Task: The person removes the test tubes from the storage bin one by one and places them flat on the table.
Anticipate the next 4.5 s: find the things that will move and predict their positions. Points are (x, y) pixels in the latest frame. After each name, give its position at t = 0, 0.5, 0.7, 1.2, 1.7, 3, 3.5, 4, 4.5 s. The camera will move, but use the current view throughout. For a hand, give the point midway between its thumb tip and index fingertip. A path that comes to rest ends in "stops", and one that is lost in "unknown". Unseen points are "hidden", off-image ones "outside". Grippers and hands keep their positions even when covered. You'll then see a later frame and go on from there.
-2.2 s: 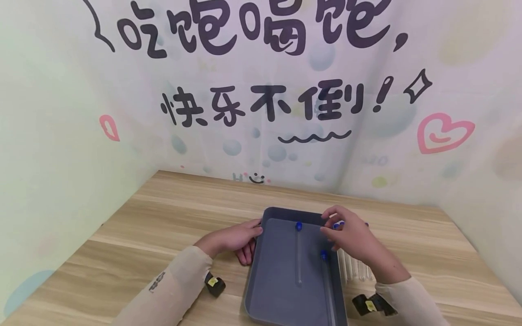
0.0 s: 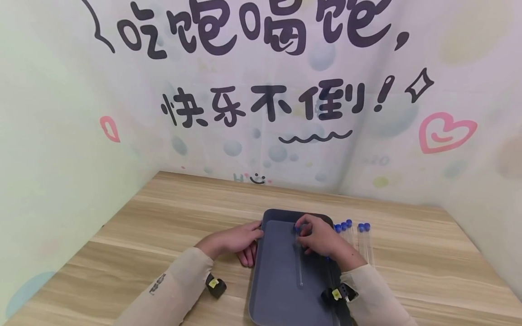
clear test tube with blue cap: (299, 255) (301, 256) (301, 256) (299, 256) (300, 257) (299, 249) (300, 243) (305, 232) (327, 233)
right hand: (295, 233) (293, 238) (293, 240) (291, 243) (291, 243) (291, 234) (291, 228) (298, 219) (320, 219)

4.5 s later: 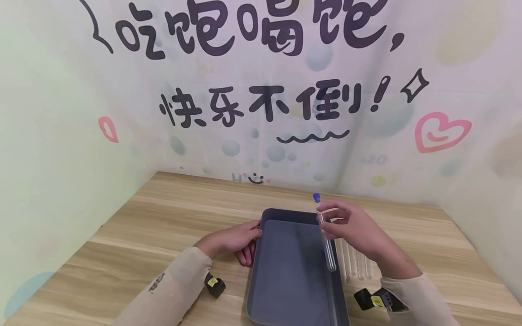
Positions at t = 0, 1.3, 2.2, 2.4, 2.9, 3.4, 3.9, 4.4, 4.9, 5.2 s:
clear test tube with blue cap: (325, 232) (359, 244) (358, 248) (358, 248) (358, 249) (354, 249) stops
right hand: (317, 218) (351, 231) (351, 235) (352, 234) (355, 235) (355, 232) (347, 229) (328, 228) (309, 233) (306, 236)

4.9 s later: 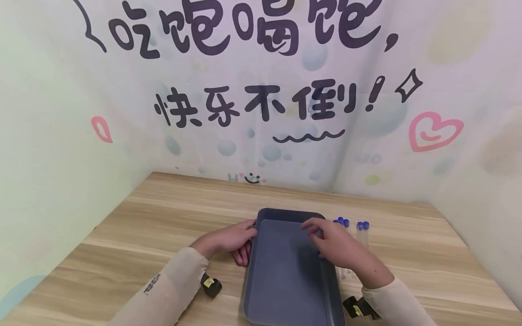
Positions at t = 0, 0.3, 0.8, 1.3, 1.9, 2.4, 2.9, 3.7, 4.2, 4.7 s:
clear test tube with blue cap: (327, 288) (327, 288) (318, 289) (292, 288) (291, 288) (292, 287) (294, 286) (297, 288) (298, 287) (297, 275)
right hand: (305, 232) (302, 235) (296, 237) (290, 233) (279, 240) (280, 248) (283, 254) (283, 256) (282, 251) (285, 238)

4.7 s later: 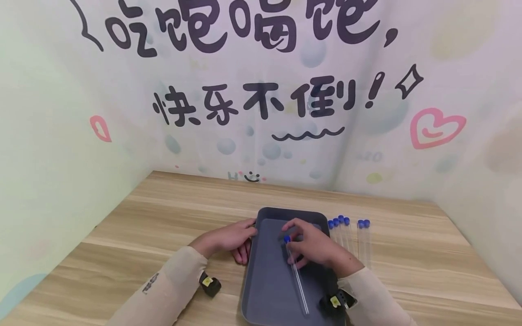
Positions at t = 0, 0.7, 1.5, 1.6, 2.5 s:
clear test tube with blue cap: (297, 274) (307, 251) (350, 250) (355, 251) (378, 246)
right hand: (284, 237) (299, 215) (338, 215) (342, 216) (373, 216)

